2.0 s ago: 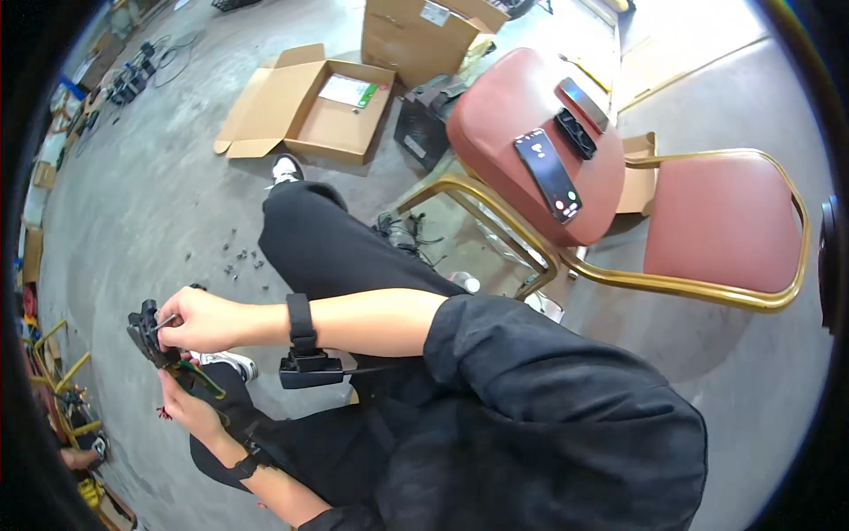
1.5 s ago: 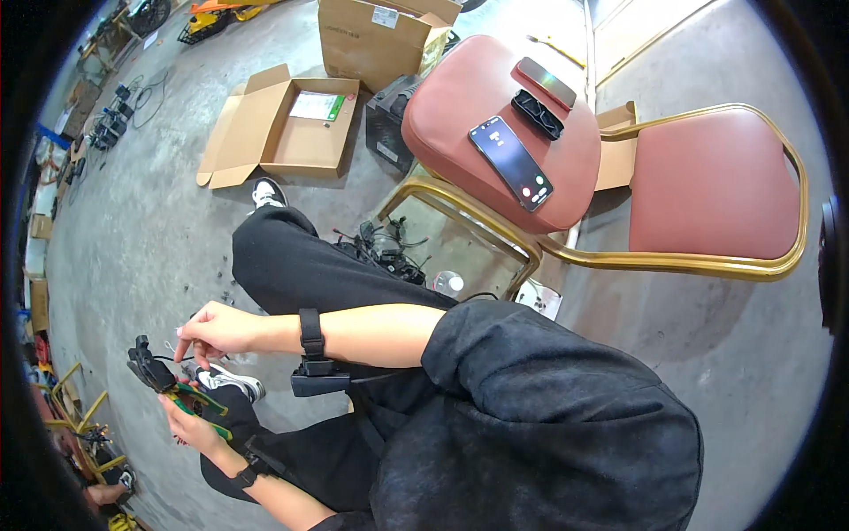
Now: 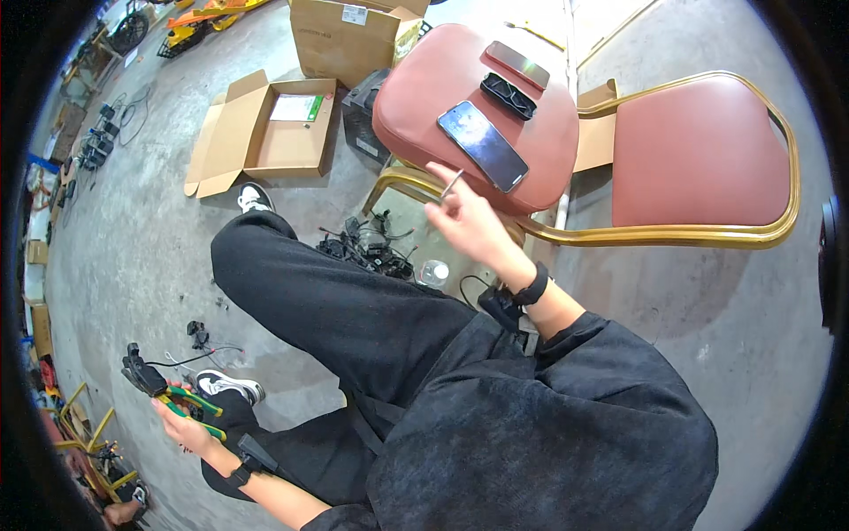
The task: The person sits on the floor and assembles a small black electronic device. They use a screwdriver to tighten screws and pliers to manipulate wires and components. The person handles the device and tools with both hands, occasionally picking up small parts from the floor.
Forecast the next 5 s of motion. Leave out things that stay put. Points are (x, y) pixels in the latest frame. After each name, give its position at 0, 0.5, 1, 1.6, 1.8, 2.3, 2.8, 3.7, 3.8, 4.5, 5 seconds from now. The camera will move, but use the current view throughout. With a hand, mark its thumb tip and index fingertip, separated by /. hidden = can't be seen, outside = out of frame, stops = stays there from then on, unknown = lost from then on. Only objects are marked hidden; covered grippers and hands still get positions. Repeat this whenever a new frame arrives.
green and yellow pliers: (176, 400) (177, 401) (174, 404) (153, 424) (152, 428) (155, 421) (156, 415) stops
black lever housing with wire: (138, 369) (138, 370) (136, 375) (127, 389) (132, 392) (141, 382) (144, 378) stops
metal hex key: (452, 183) (327, 245) (209, 322) (144, 365) (144, 370) (148, 369) (153, 365) stops
left hand: (152, 402)/(164, 380) (156, 405)/(169, 383) (155, 408)/(171, 386) (154, 410)/(168, 391) (159, 411)/(168, 397) (168, 402)/(168, 390) (167, 401)/(179, 391) (170, 399)/(186, 387) (171, 398)/(186, 387) (173, 399)/(183, 386) (174, 398)/(175, 388)
right hand: (431, 212)/(435, 170) (334, 262)/(330, 268) (214, 336)/(214, 339) (145, 360)/(163, 377) (141, 360)/(159, 381) (151, 354)/(154, 378) (154, 356)/(161, 378) (156, 360)/(167, 379) (155, 359)/(166, 380) (159, 364)/(167, 369) (156, 355)/(165, 380)

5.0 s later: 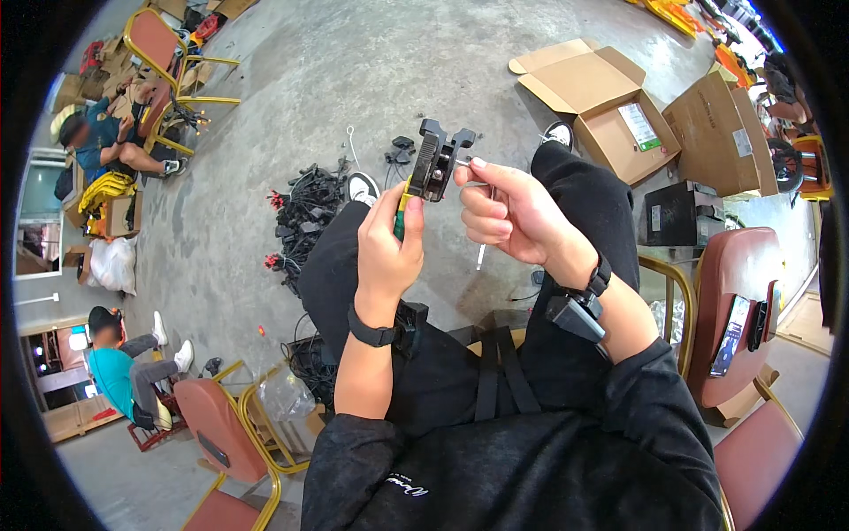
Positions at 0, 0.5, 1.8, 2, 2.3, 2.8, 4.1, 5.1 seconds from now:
green and yellow pliers: (405, 200) (419, 197) (456, 289) stops
black lever housing with wire: (439, 157) (425, 152) (470, 269) (473, 276) stops
black plastic tray: (757, 326) (757, 326) (757, 326) (757, 326) (758, 318) (773, 329) (594, 329) (575, 404)
small black block: hidden hidden hidden hidden hidden hidden (578, 409) (527, 459)
left hand: (414, 199)/(415, 189) (402, 188)/(421, 204) (452, 297)/(451, 291) (445, 271)/(444, 268) (455, 205)/(454, 203) (603, 272)/(613, 272) (556, 287)/(627, 295) (519, 356)/(626, 362)
right hand: (479, 162)/(459, 188) (455, 189)/(453, 192) (446, 246)/(449, 242) (647, 234)/(648, 213) (749, 320)/(763, 311) (759, 334)/(774, 316) (569, 424)/(582, 391) (531, 482)/(521, 467)

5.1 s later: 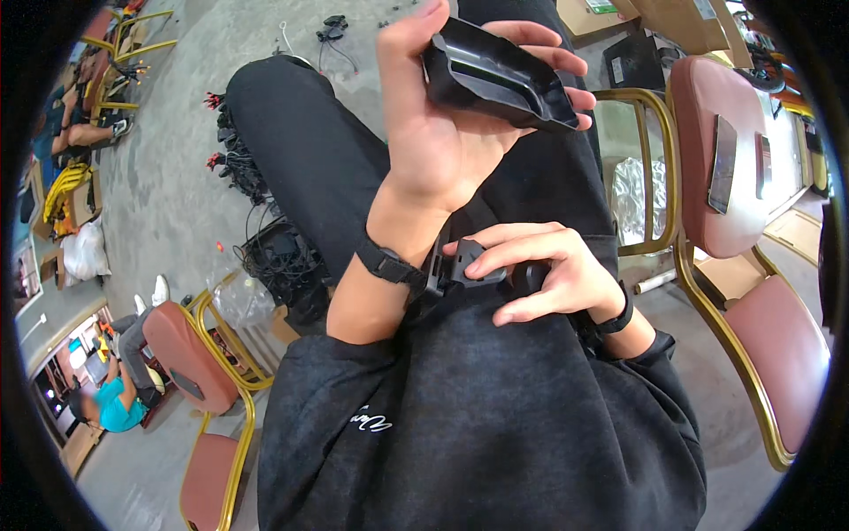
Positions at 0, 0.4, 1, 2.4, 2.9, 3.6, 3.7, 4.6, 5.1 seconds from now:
black plastic tray: (501, 77) (494, 68) (459, 16) (526, 266) hidden hidden hidden hidden hidden
small black block: (483, 263) (479, 256) (474, 196) (609, 169) (549, 94) (572, 203) (577, 221) (588, 196) (605, 168)
left hand: (382, 7)/(564, 30) (371, 1)/(547, 12) outside (551, 215)/(567, 225) (556, 145)/(520, 72) (553, 225)/(584, 180) (553, 234)/(591, 204) (582, 219)/(607, 165) (602, 207)/(618, 133)
right hand: (497, 306)/(474, 275) (489, 276)/(464, 237) (481, 220)/(464, 184) (618, 155)/(589, 126) (562, 96)/(556, 55) (560, 63)/(528, 68) (540, 68)/(513, 75) (555, 0)/(537, 0) outside

